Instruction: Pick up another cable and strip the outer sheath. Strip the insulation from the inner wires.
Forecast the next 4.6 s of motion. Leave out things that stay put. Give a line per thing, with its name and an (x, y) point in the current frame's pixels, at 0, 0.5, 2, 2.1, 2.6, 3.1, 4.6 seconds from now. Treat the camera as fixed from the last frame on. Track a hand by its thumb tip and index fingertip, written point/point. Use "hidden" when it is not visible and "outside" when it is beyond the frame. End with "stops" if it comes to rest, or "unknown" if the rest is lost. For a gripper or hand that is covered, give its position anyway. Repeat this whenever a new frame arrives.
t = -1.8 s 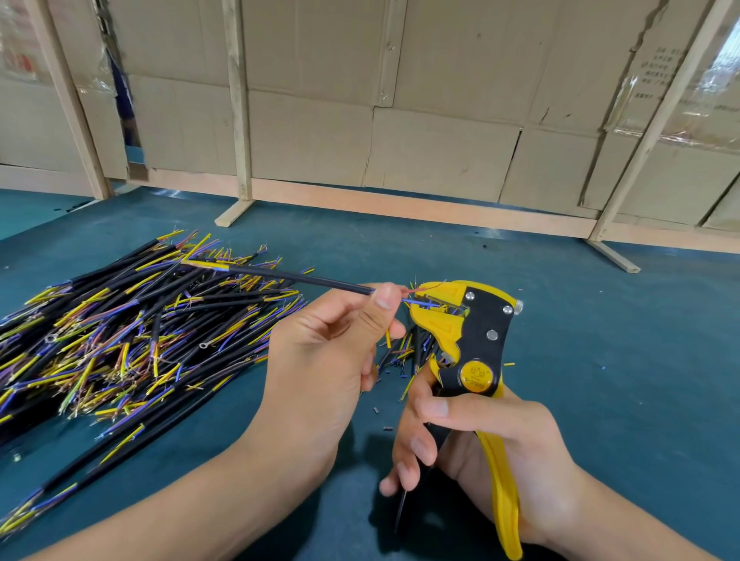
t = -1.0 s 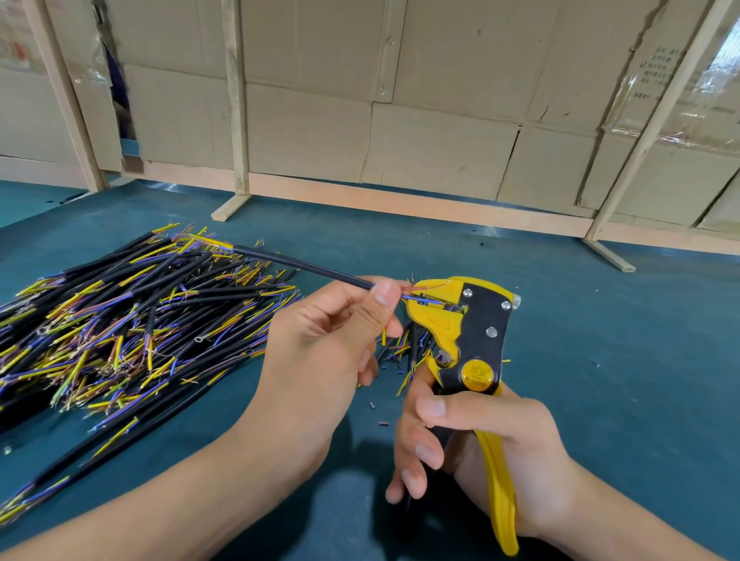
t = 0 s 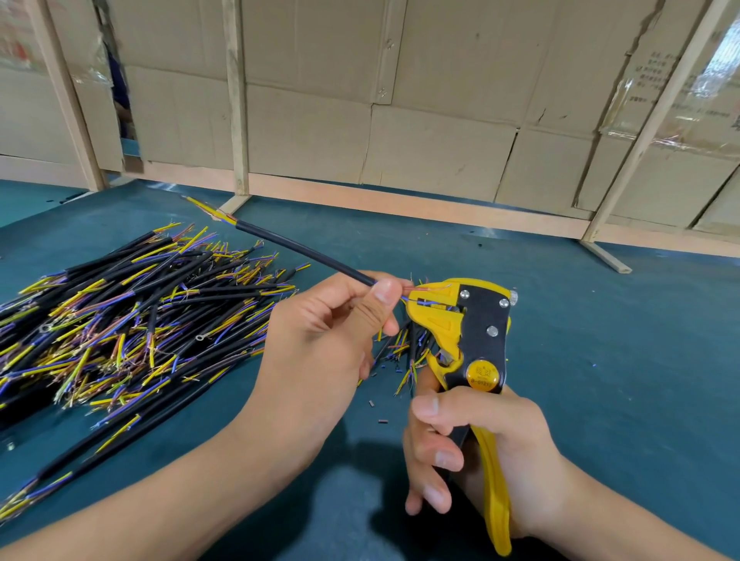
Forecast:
yellow and black wire stripper: (481, 375) (500, 367) (482, 349) (483, 348) (481, 357) (498, 352) (505, 341)
black cable with colored inner wires: (308, 251) (241, 239) (405, 306) (418, 310) hidden hidden hidden
left hand: (387, 282)/(410, 309) (318, 240)/(326, 265) (401, 323)/(396, 363) (414, 316)/(400, 368) (396, 315)/(381, 335) (288, 337)/(266, 318) (408, 341)/(409, 321)
right hand: (413, 410)/(441, 427) (430, 391)/(460, 413) (421, 363)/(422, 371) (420, 361)/(421, 372) (413, 377)/(415, 379) (433, 365)/(437, 364) (443, 345)/(441, 352)

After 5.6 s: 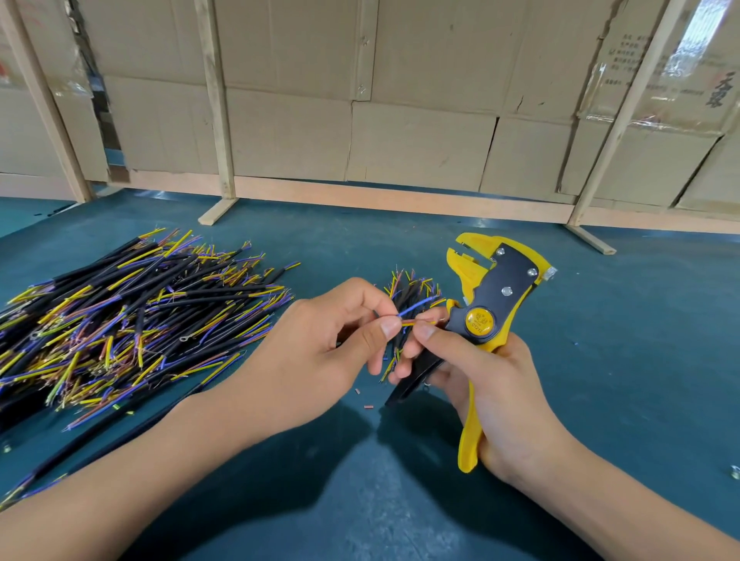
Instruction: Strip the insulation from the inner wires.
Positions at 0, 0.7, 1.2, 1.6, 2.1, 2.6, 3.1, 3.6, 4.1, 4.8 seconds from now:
yellow and black wire stripper: (479, 322) (472, 323) (448, 347) (444, 344) (468, 318) (478, 304) (455, 335) (454, 340) (454, 343) (461, 346)
black cable with colored inner wires: (358, 329) (352, 309) (337, 275) (362, 281) (295, 269) (313, 290) (289, 259) (302, 268) (386, 286) (383, 284)
left hand: (395, 323)/(394, 333) (374, 299)/(370, 311) (333, 261)/(324, 272) (324, 264)/(335, 270) (348, 323)/(372, 333) (360, 304)/(360, 314) (328, 261)/(332, 267) (337, 273)/(343, 276) (361, 280)/(367, 285) (362, 279)/(369, 278)
right hand: (419, 332)/(414, 335) (414, 336)/(411, 341) (396, 382)/(387, 386) (397, 378)/(387, 382) (429, 334)/(417, 343) (441, 332)/(431, 341) (418, 367)/(406, 375) (415, 373)/(402, 380) (406, 375)/(414, 384) (405, 381)/(428, 401)

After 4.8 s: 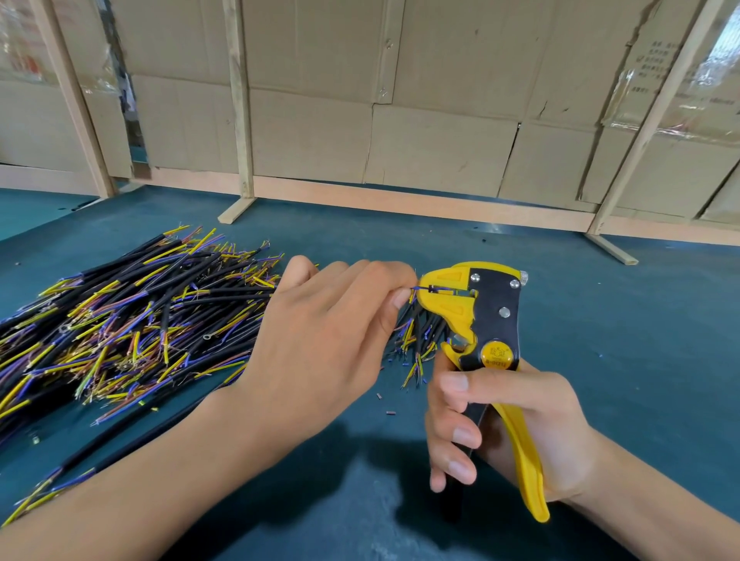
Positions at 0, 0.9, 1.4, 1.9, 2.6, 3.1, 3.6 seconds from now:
yellow and black wire stripper: (496, 356) (496, 360) (499, 360) (502, 359) (508, 350) (535, 318) (538, 322)
black cable with colored inner wires: (414, 289) (370, 310) (369, 317) (412, 286) (412, 286) (374, 278) (371, 325)
left hand: (393, 284)/(399, 283) (395, 284)/(398, 281) (402, 276)/(398, 275) (394, 273)/(382, 278) (392, 276)/(388, 284) (382, 267)/(377, 271) (423, 307)/(414, 320)

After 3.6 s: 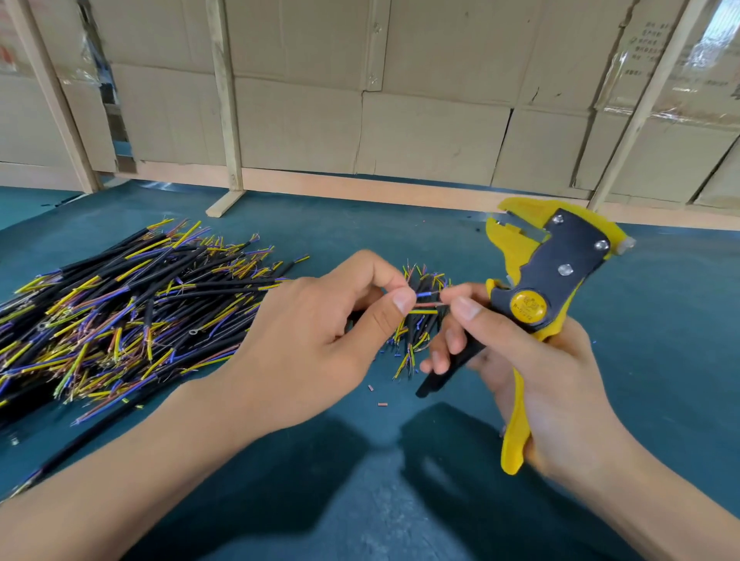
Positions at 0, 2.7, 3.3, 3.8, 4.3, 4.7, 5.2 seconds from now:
yellow and black wire stripper: (528, 308) hidden hidden hidden (491, 324) (575, 269) (490, 317)
black cable with colored inner wires: (358, 315) (389, 276) (391, 275) (395, 277) (389, 279) (333, 250) (385, 290)
left hand: (411, 295)/(402, 309) (374, 266)/(376, 279) (375, 266)/(377, 279) (372, 264)/(374, 277) (372, 271)/(368, 289) (324, 244)/(333, 241) (365, 293)/(395, 271)

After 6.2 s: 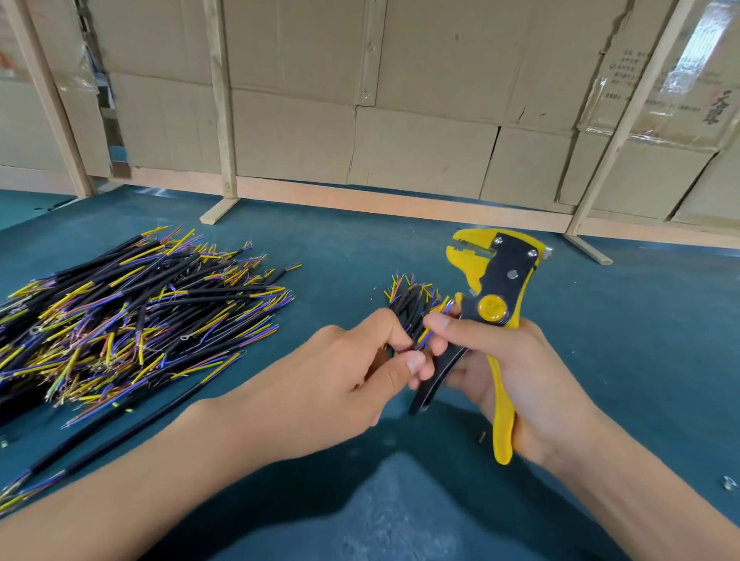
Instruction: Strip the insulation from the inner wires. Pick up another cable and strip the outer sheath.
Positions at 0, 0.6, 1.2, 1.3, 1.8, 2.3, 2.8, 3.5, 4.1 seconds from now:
yellow and black wire stripper: (491, 309) (525, 301) (500, 307) (496, 309) (484, 316) (478, 318) (474, 316) (482, 319) (546, 293)
black cable with colored inner wires: (410, 348) (370, 296) (368, 317) stops
black cable with colored inner wires: hidden hidden hidden hidden hidden (338, 299) (354, 301) (406, 327) (415, 263)
left hand: (416, 356)/(402, 371) (357, 310)/(341, 331) (318, 310)/(325, 275) (280, 323)/(267, 296) (251, 323)/(251, 300) (343, 302)/(342, 290) (328, 313)/(350, 295) (394, 328)/(393, 317) (324, 271)/(327, 275)
right hand: (421, 328)/(431, 339) (467, 294)/(463, 303) (444, 308)/(436, 318) (441, 312)/(433, 321) (431, 326)/(421, 332) (423, 324)/(413, 330) (423, 319)/(409, 327) (419, 320)/(406, 326) (478, 289)/(478, 288)

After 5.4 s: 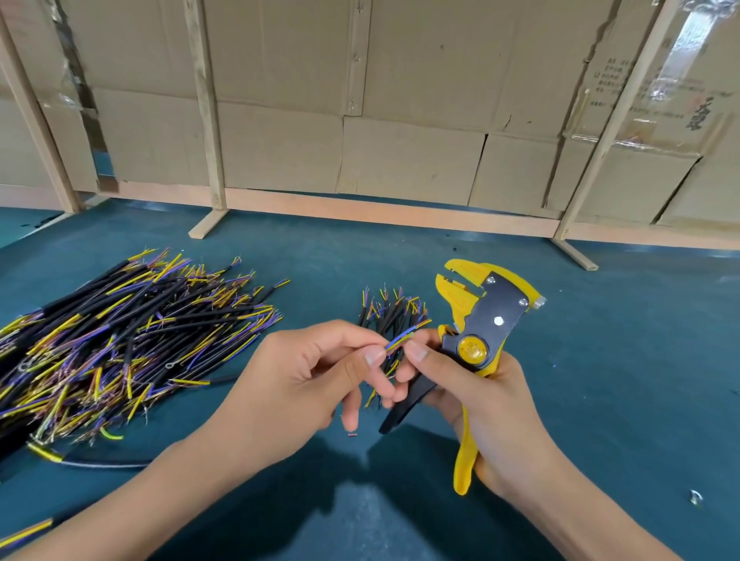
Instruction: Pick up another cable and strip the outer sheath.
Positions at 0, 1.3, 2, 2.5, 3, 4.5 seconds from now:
yellow and black wire stripper: (472, 350) (448, 371) (432, 392) (432, 397) (435, 398) (517, 336)
black cable with colored inner wires: (347, 365) (330, 356) (311, 342) (307, 340) (305, 340) (214, 267)
left hand: (377, 351)/(394, 360) (368, 326)/(369, 343) (350, 321)/(366, 328) (350, 316)/(360, 326) (352, 315)/(362, 327) (244, 233)/(257, 248)
right hand: (411, 351)/(403, 359) (385, 377)/(387, 387) (372, 409)/(369, 424) (368, 412)/(370, 432) (369, 406)/(384, 438) (449, 333)/(478, 365)

